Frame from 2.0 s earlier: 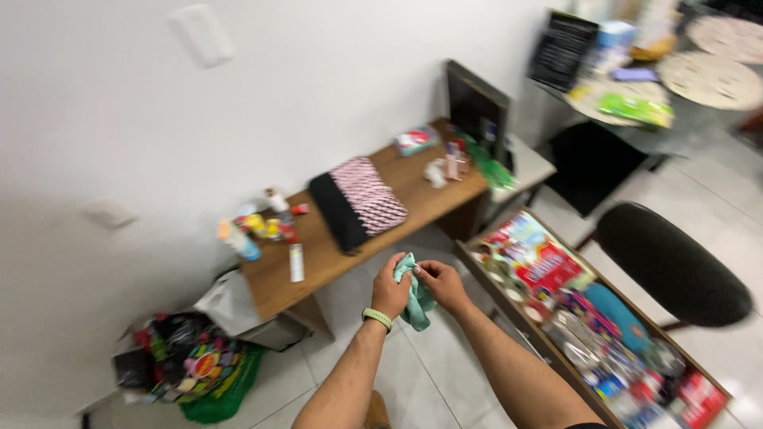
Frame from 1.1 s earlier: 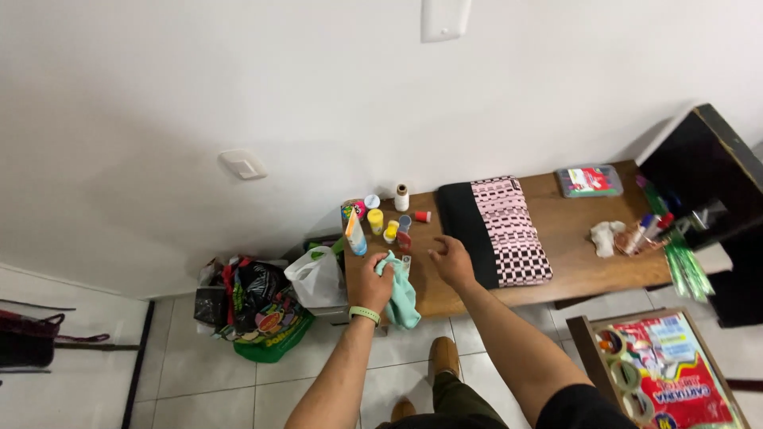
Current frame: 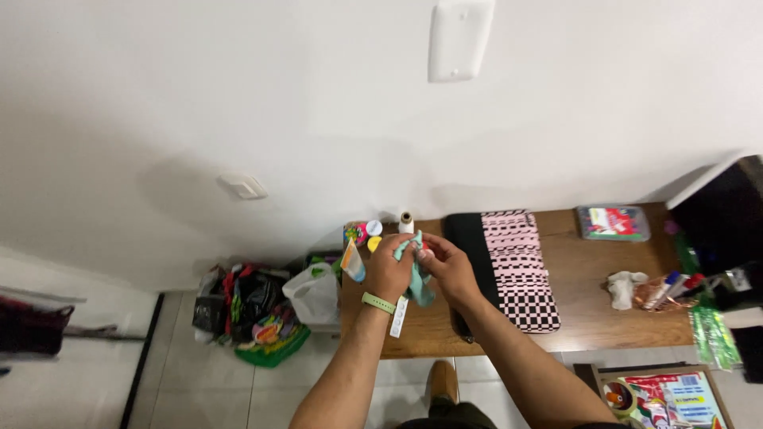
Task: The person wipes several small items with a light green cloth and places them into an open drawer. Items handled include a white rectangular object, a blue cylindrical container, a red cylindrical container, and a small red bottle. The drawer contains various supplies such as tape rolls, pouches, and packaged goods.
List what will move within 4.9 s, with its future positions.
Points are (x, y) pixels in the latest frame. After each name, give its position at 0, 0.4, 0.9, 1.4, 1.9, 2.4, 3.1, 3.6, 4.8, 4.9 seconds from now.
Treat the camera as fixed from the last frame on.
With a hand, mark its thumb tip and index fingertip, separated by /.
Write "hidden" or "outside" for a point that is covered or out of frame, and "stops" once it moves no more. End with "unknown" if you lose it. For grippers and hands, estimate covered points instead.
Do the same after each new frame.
light green cloth: (417, 274) (416, 317) outside outside outside outside outside outside outside outside
red cylindrical container with white cap: (421, 247) (446, 270) (465, 367) outside outside hidden hidden hidden outside outside
left hand: (412, 245)/(415, 235) (428, 296)/(437, 290) (437, 393)/(442, 380) outside outside outside unknown
right hand: (416, 252)/(420, 233) (472, 262)/(440, 256) (502, 357)/(443, 351) outside/(588, 427) outside outside unknown

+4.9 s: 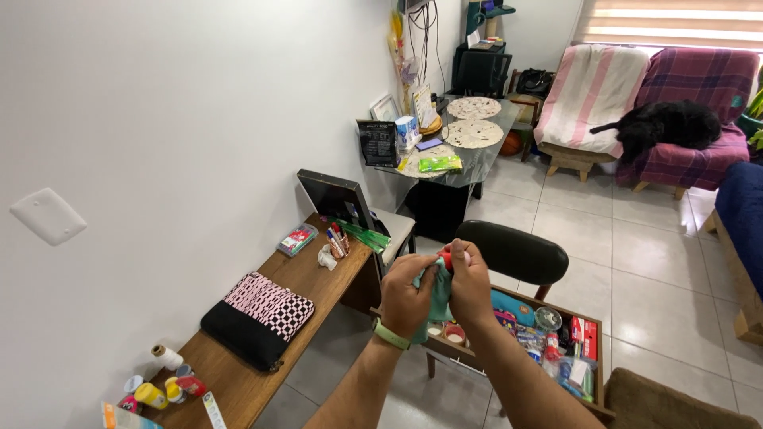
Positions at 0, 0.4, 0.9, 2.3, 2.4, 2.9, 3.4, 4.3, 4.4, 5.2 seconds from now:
light green cloth: (435, 296) (448, 291) (456, 280) (484, 286) (483, 285) (452, 264) (417, 243) (409, 230) stops
red cylindrical container with white cap: (448, 257) (461, 252) (468, 241) (492, 256) (490, 254) (459, 238) (428, 214) hidden hidden (420, 215)
left hand: (433, 262)/(439, 254) (456, 257)/(456, 253) (450, 244)/(449, 243) (476, 239)/(474, 248) (474, 238)/(472, 245) (450, 221)/(447, 224) (418, 206)/(415, 207) (416, 205)/(413, 198) stops
right hand: (458, 238)/(447, 250) (474, 238)/(461, 248) (464, 242)/(471, 224) (477, 269)/(482, 233) (473, 270)/(478, 233) (450, 251)/(453, 217) (424, 229)/(424, 198) (426, 216)/(412, 193) (425, 212)/(417, 189) (427, 207)/(428, 200)

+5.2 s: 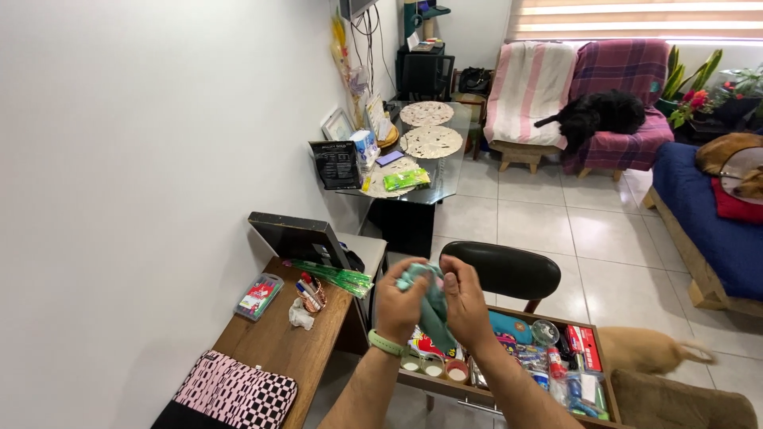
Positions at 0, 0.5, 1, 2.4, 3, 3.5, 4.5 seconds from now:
light green cloth: (429, 304) (433, 290) (457, 285) (511, 248) (515, 237) (521, 224) (522, 260)
red cylindrical container with white cap: (439, 282) (433, 258) (468, 262) (516, 211) (512, 206) (523, 211) (525, 234)
left hand: (431, 279)/(430, 264) (435, 266)/(424, 252) (461, 260)/(449, 247) (514, 221)/(503, 212) (510, 214)/(506, 208) (519, 215)/(519, 207) (521, 225)/(518, 230)
right hand: (448, 274)/(442, 260) (452, 268)/(448, 266) (461, 271)/(465, 248) (523, 204)/(508, 200) (521, 207)/(508, 195) (524, 226)/(515, 201) (522, 242)/(523, 222)

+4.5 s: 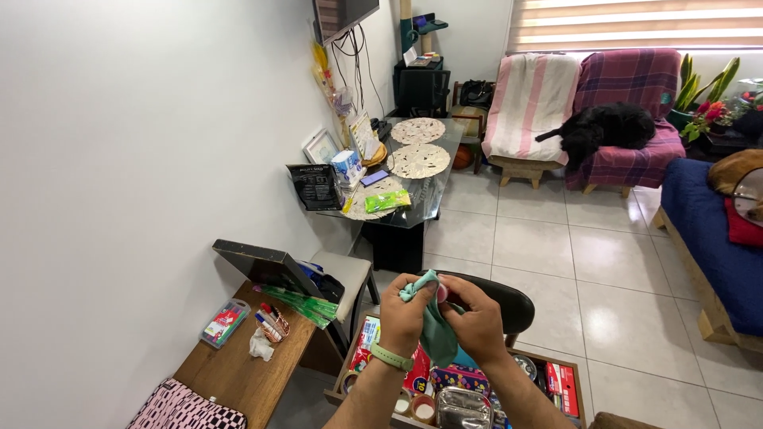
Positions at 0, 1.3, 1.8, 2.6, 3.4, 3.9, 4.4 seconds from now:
light green cloth: (433, 322) (477, 339) (491, 360) (496, 417) (503, 420) (512, 408) (448, 394)
red cylindrical container with white cap: (440, 292) (499, 309) (508, 337) (557, 413) hidden hidden hidden
left hand: (435, 283)/(432, 288) (476, 319)/(483, 297) (494, 330)/(495, 319) (496, 390)/(493, 383) (502, 399)/(499, 395) (504, 388)/(503, 380) (429, 376)/(438, 368)
right hand: (436, 301)/(438, 278) (499, 313)/(489, 298) (514, 343)/(515, 321) (547, 416)/(561, 407) (535, 404)/(535, 398) (543, 383)/(528, 383) (457, 376)/(461, 369)

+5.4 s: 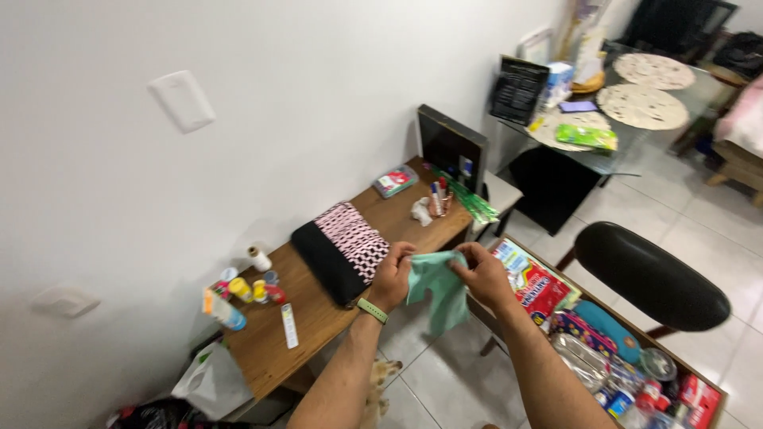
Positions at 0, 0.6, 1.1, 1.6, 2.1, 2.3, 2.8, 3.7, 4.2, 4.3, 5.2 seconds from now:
light green cloth: (439, 287) (372, 306) (378, 307) (371, 314) (370, 301) (364, 298) (358, 325) (342, 322) (345, 359) (333, 363) (244, 354)
small red bottle: (275, 293) (275, 293) (275, 293) (275, 293) (275, 293) (275, 293) (275, 293) (275, 293) (275, 293) (275, 293) (258, 288)
left hand: (407, 257)/(415, 247) (319, 263)/(332, 260) (341, 293)/(354, 285) (353, 285)/(338, 298) (363, 313)/(343, 308) (356, 317)/(335, 316) (314, 298)/(283, 276) (307, 334)/(302, 330) (323, 365)/(314, 359) (312, 368)/(302, 364) (237, 353)/(227, 354)
right hand: (450, 266)/(454, 254) (417, 300)/(424, 297) (380, 284)/(381, 277) (360, 277)/(354, 279) (371, 258)/(363, 262) (375, 254)/(367, 257) (368, 285)/(364, 260) (360, 295)/(359, 287) (347, 331)/(345, 323) (343, 335)/(340, 326) (266, 301)/(273, 284)

